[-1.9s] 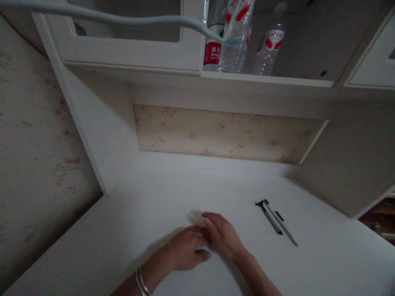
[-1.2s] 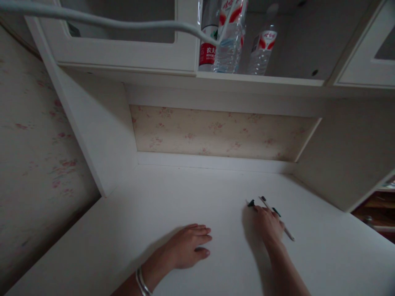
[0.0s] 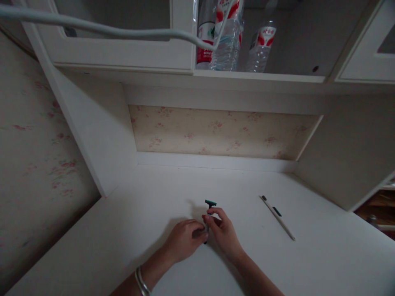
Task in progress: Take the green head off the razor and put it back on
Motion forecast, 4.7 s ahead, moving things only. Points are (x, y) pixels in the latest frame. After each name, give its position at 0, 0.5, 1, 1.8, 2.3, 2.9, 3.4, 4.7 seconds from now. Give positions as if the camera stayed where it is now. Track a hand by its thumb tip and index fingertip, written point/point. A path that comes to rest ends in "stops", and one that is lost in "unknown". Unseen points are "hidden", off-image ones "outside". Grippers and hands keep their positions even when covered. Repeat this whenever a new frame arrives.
gray and black razor handle: (207, 224) (206, 222) (180, 200) (151, 195) stops
green razor head: (210, 203) (211, 202) (183, 183) (155, 184) (157, 184) stops
white toothbrush: (278, 218) (278, 218) (278, 218) (273, 209) (192, 198) (158, 196) stops
small green razor cartridge: (277, 211) (277, 211) (277, 211) (277, 211) (277, 211) (277, 211) (277, 211) (236, 199)
left hand: (206, 234)/(204, 238) (202, 233)/(200, 242) (179, 209)/(176, 216) (150, 202)/(146, 208) (150, 201)/(147, 208) (153, 200)/(151, 204) (159, 204)/(159, 202) (158, 203)/(156, 204)
right hand: (207, 216)/(208, 213) (207, 216)/(208, 212) (242, 205)/(241, 200) (276, 214)/(276, 208) (191, 201)/(188, 198) (157, 201)/(159, 202) (230, 192)/(228, 194) (237, 202)/(237, 200)

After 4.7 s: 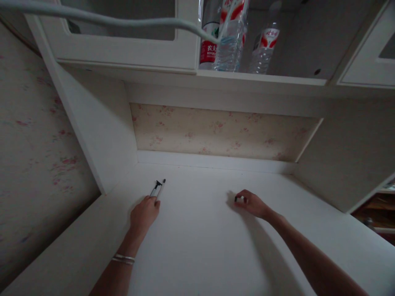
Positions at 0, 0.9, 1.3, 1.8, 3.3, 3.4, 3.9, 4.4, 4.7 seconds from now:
small green razor cartridge: (236, 199) (165, 192) stops
left hand: (158, 202)/(156, 202) (188, 230)/(188, 233) (190, 232)/(191, 235) (195, 228)/(195, 231) (195, 228)/(195, 232) (195, 228)/(195, 231) (187, 214)/(187, 218) (151, 193)/(150, 190) (150, 197)/(149, 196)
right hand: (236, 203)/(236, 200) (162, 198)/(165, 192) (173, 193)/(174, 192) (231, 204)/(227, 210) (218, 216)/(217, 221) stops

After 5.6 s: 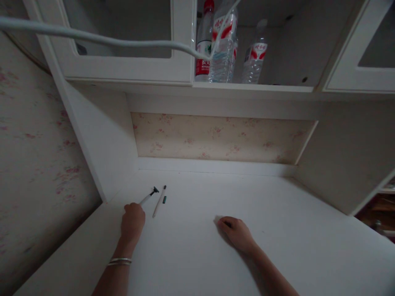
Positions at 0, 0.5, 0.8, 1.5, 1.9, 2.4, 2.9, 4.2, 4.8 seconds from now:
gray and black razor handle: (146, 199) (177, 197) (193, 213) (204, 221) (194, 237) (196, 244) (201, 245) (204, 227) (210, 218)
green razor head: (156, 190) (179, 178) (195, 189) (198, 198) (186, 211) (192, 218) (194, 219) (186, 205) (186, 208)
left hand: (142, 207)/(140, 208) (175, 203)/(177, 210) (192, 216)/(195, 223) (191, 217)/(195, 218) (181, 211)/(191, 208) (188, 219)/(197, 217) (189, 221)/(199, 219) (185, 209)/(190, 206) (189, 211)/(189, 207)
right hand: (219, 220)/(220, 229) (215, 210)/(211, 213) (205, 202)/(194, 204) (206, 209)/(198, 215) (195, 221)/(187, 229) (195, 219)/(188, 238) (199, 219)/(198, 242) (203, 223)/(199, 214) (207, 213)/(210, 203)

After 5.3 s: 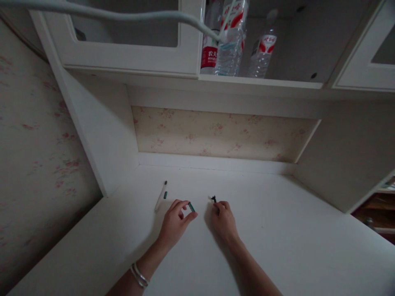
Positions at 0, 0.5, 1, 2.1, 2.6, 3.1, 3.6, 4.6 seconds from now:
green razor head: (191, 207) (192, 207) (191, 208) (192, 207) (193, 208) (193, 209) (194, 209) (200, 219)
left hand: (195, 213)/(192, 204) (196, 213)/(192, 204) (195, 212)/(192, 204) (195, 212)/(192, 206) (196, 214)/(193, 207) (197, 215)/(194, 207) (197, 216)/(193, 206) (197, 222)/(200, 210)
right hand: (216, 209)/(213, 205) (216, 213)/(212, 207) (213, 213)/(211, 205) (215, 212)/(214, 207) (215, 205)/(214, 210) (215, 205)/(216, 212) (215, 202)/(213, 205) (204, 217)/(202, 222)

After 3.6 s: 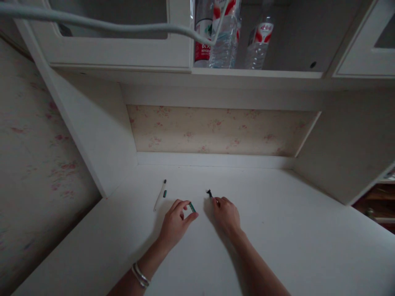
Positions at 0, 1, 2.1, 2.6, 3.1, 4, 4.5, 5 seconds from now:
green razor head: (193, 207) (200, 216) (190, 202) (187, 200) stops
white toothbrush: (160, 195) (160, 195) (160, 195) (162, 192) (165, 188) (190, 215) (189, 213) (193, 209)
left hand: (197, 214)/(192, 204) (196, 220)/(199, 208) (183, 206)/(187, 201) (180, 204)/(182, 199) (177, 203)/(180, 197) (177, 202)/(179, 198) (179, 205)/(181, 200) (180, 205)/(181, 200)
right hand: (214, 199)/(212, 203) (203, 215)/(201, 219) (179, 215)/(178, 217) unknown

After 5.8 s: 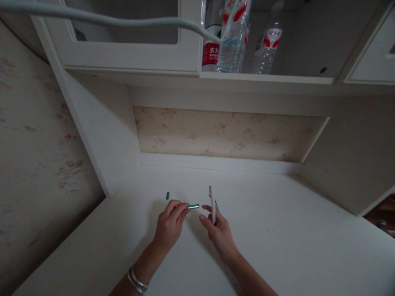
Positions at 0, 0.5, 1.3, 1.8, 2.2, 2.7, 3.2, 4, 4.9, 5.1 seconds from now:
green razor head: (193, 206) (198, 212) (199, 217) (198, 218) (190, 211) (187, 208) (189, 208) (189, 207) stops
white toothbrush: (214, 210) (212, 209) (215, 212) (212, 214) (216, 212) (196, 217) (193, 223) (193, 222) (197, 218) (197, 217)
left hand: (187, 210)/(189, 206) (194, 212)/(196, 211) (194, 216)/(200, 210) (192, 217)/(199, 208) (183, 211)/(188, 207) (182, 210)/(184, 212) (183, 212)/(182, 213) (182, 212)/(190, 201) stops
right hand: (203, 215)/(202, 209) (202, 216)/(201, 212) (201, 219)/(198, 216) (200, 220)/(195, 220) (208, 217)/(207, 229) (199, 222)/(200, 245) (197, 224)/(199, 248) (197, 225)/(198, 247) (200, 220)/(201, 243) (200, 220)/(201, 243)

